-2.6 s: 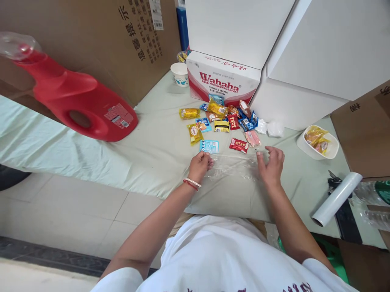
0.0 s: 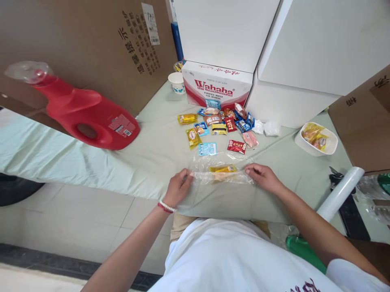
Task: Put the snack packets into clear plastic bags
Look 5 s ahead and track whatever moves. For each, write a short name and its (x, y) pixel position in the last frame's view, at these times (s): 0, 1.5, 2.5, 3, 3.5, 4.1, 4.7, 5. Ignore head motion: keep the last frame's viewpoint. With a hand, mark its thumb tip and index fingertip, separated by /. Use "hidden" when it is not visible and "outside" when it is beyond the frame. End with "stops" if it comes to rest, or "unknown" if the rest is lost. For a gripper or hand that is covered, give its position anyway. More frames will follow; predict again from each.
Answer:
yellow snack packet: (223, 171) (229, 176) (227, 173) (326, 137) (326, 142) stops
clear plastic bag: (221, 171) (232, 175) (226, 171) (327, 136) (326, 142) stops
left hand: (191, 174)/(191, 180) (223, 173)/(225, 177) (222, 175)/(218, 168) (189, 185)/(183, 185) (189, 189)/(188, 187) (176, 190)/(183, 191) (178, 190)/(184, 191) (180, 189)/(185, 190)
right hand: (247, 171)/(245, 173) (236, 168)/(232, 162) (225, 181)/(222, 167) (336, 127)/(334, 132) (343, 133)/(341, 133) (284, 109)/(283, 106) (264, 124)/(262, 124) (261, 124)/(261, 123)

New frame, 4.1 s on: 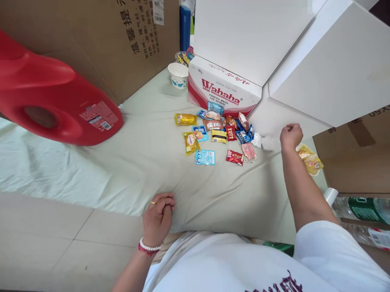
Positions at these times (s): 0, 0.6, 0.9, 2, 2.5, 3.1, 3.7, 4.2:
clear plastic bag: hidden hidden (258, 139) (234, 186) (235, 195) (244, 198) (233, 194) (224, 197)
left hand: (167, 205)/(175, 207) (169, 206)/(176, 207) (172, 204)/(178, 206) (237, 188)/(228, 191) (226, 205)/(224, 206) (249, 214)/(235, 185) (219, 178)/(216, 187) (211, 185)/(206, 180)
right hand: (285, 129)/(283, 126) (263, 139)/(261, 139) (260, 139)/(259, 137) (246, 192)/(245, 193) (246, 182)/(243, 179) (253, 175)/(248, 175) (249, 185)/(244, 181) (240, 185)/(233, 181)

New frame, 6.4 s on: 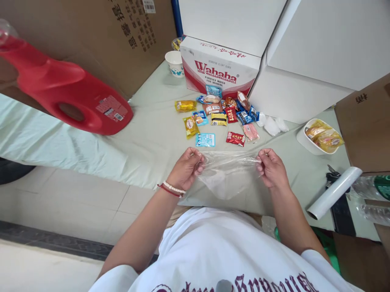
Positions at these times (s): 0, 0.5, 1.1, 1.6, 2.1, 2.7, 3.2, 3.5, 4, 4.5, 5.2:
yellow snack packet with white label: (191, 127) (191, 127) (191, 127) (191, 127) (210, 144) (215, 169) (215, 169) (215, 169) (209, 166) (217, 164) (207, 163)
clear plastic bag: (229, 172) (216, 161) (212, 165) (213, 172) (216, 176) (215, 172) (215, 162) (212, 162) (209, 164) (220, 161) (209, 159)
left hand: (206, 154)/(198, 155) (183, 144)/(170, 144) (192, 169)/(186, 172) (198, 178)/(205, 172) (203, 184)/(197, 162) (185, 198)/(191, 197) (193, 155)/(191, 160) (194, 156)/(189, 143) (191, 157)/(191, 158) (211, 163)/(216, 164) (208, 166)/(201, 155)
right hand: (258, 151)/(261, 155) (237, 149)/(241, 148) (244, 166)/(248, 166) (199, 129)/(207, 126) (215, 150)/(200, 136) (241, 197)/(234, 196) (243, 157)/(241, 160) (216, 149)/(217, 138) (217, 170)/(207, 170) (221, 171)/(213, 168) (205, 174)/(202, 161)

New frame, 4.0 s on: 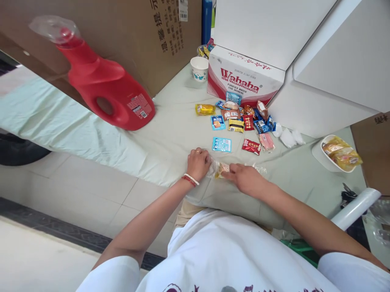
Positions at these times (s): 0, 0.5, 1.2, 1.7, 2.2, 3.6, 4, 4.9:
yellow snack packet with white label: (224, 171) (233, 170) (223, 169) (382, 147) (335, 156) (350, 160) stops
clear plastic bag: (229, 170) (238, 168) (222, 168) (384, 146) (336, 156) (350, 160) stops
clear plastic bag: hidden hidden hidden hidden hidden (259, 162) (267, 166) (255, 167)
left hand: (207, 160)/(207, 161) (228, 169)/(232, 170) (227, 171)/(219, 160) (216, 170)/(207, 168) (206, 183)/(205, 179) (260, 165)/(253, 164) (245, 161)/(238, 166) (250, 185)/(250, 187)
right hand: (233, 177)/(224, 175) (239, 178)/(230, 174) (223, 179)/(221, 166) (389, 146)/outside (342, 142)/(342, 146) (262, 167)/(262, 167) (278, 169)/(277, 170) (267, 166)/(259, 166)

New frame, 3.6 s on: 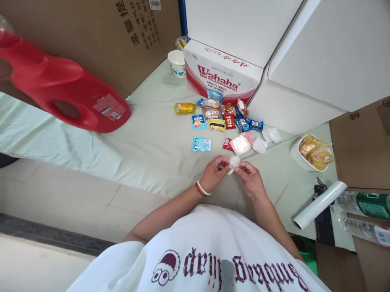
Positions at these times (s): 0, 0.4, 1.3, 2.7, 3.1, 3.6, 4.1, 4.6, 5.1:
clear plastic bag: (234, 163) (242, 166) (230, 168) (223, 164) (215, 166) (217, 165) (218, 172) stops
left hand: (234, 167)/(229, 165) (219, 163)/(214, 167) (222, 187)/(223, 188) (215, 172)/(217, 163) (210, 175)/(203, 157) (210, 179)/(203, 158) (198, 168)/(200, 168) (185, 155)/(183, 150) (201, 183)/(207, 171)
right hand: (236, 168)/(237, 168) (252, 169)/(252, 170) (240, 167)/(235, 166) (219, 179)/(217, 177) (217, 173)/(218, 176) (210, 175)/(211, 175) (234, 170)/(236, 170) (249, 161)/(253, 165) (230, 173)/(240, 160)

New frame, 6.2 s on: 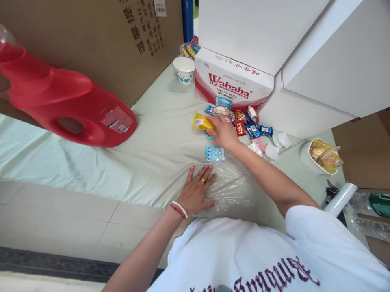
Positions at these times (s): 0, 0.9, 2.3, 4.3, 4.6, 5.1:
yellow snack packet: (204, 122) (232, 183) (228, 179) (325, 151) (326, 150) (334, 145)
clear plastic bag: (232, 187) (240, 186) (234, 180) (327, 150) (326, 150) (334, 145)
white bowl: (320, 157) (320, 157) (320, 157) (320, 157) (320, 157) (325, 148)
left hand: (217, 202)/(217, 175) (209, 209)/(209, 208) (207, 171)/(206, 172) (197, 198)/(200, 190) stops
right hand: (212, 129)/(208, 118) (265, 219)/(257, 217) (231, 195)/(222, 192) (338, 150)/(337, 149) (347, 152)/(352, 151) (323, 159)/(322, 157)

